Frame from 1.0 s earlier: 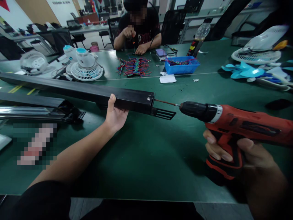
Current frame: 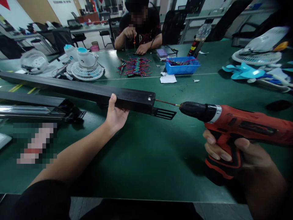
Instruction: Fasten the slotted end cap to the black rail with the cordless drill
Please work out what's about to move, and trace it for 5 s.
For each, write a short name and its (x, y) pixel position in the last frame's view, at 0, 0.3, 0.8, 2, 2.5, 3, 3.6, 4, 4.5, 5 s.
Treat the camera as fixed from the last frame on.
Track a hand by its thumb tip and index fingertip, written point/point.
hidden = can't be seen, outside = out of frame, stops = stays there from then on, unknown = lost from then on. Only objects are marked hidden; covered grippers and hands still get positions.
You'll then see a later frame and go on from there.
red and black cordless drill: (232, 127) (232, 128) (232, 127) (237, 127) (232, 118) (227, 125) stops
right hand: (238, 138)/(208, 141) (235, 136)/(211, 143) (246, 137)/(204, 136) (250, 137)/(212, 133) (263, 120)/(213, 114) (240, 127)/(205, 128) (243, 129)/(207, 132) (242, 128)/(206, 136) (244, 128)/(208, 128) (242, 129)/(207, 129)

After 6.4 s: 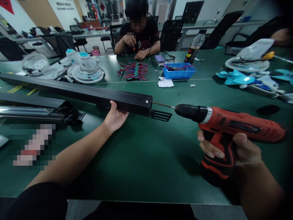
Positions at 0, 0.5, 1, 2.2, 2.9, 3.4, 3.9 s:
right hand: (240, 135)/(198, 137) (217, 131)/(199, 135) (223, 138)/(199, 138) (231, 136)/(204, 140) (228, 136)/(207, 141) (231, 136)/(204, 136) (235, 134)/(205, 137)

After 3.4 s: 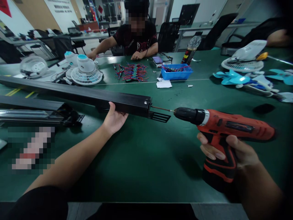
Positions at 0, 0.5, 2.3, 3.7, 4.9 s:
red and black cordless drill: (221, 128) (225, 130) (226, 125) (221, 131) (222, 134)
right hand: (228, 135)/(201, 135) (231, 134)/(203, 137) (232, 125)/(208, 123) (224, 132)/(202, 135) (231, 140)/(195, 140)

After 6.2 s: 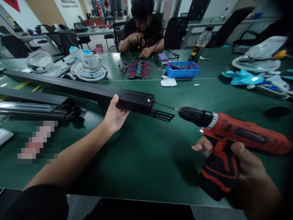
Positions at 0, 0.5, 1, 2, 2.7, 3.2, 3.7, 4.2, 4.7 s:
right hand: (231, 139)/(207, 132) (231, 139)/(207, 139) (231, 138)/(206, 135) (233, 138)/(206, 134) (235, 140)/(208, 140) (235, 138)/(206, 133) (235, 139)/(207, 132) (236, 138)/(208, 136) (235, 138)/(208, 138)

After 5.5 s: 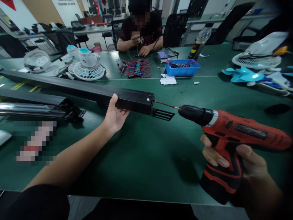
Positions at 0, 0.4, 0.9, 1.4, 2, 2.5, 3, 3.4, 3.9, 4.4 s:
red and black cordless drill: (228, 134) (228, 135) (229, 135) (229, 135) (231, 134) (238, 132) (234, 131) (230, 130) stops
right hand: (241, 146)/(205, 146) (235, 141)/(210, 149) (236, 142)/(212, 150) (235, 145)/(204, 145) (247, 147)/(204, 138) (276, 143)/(205, 131) unknown

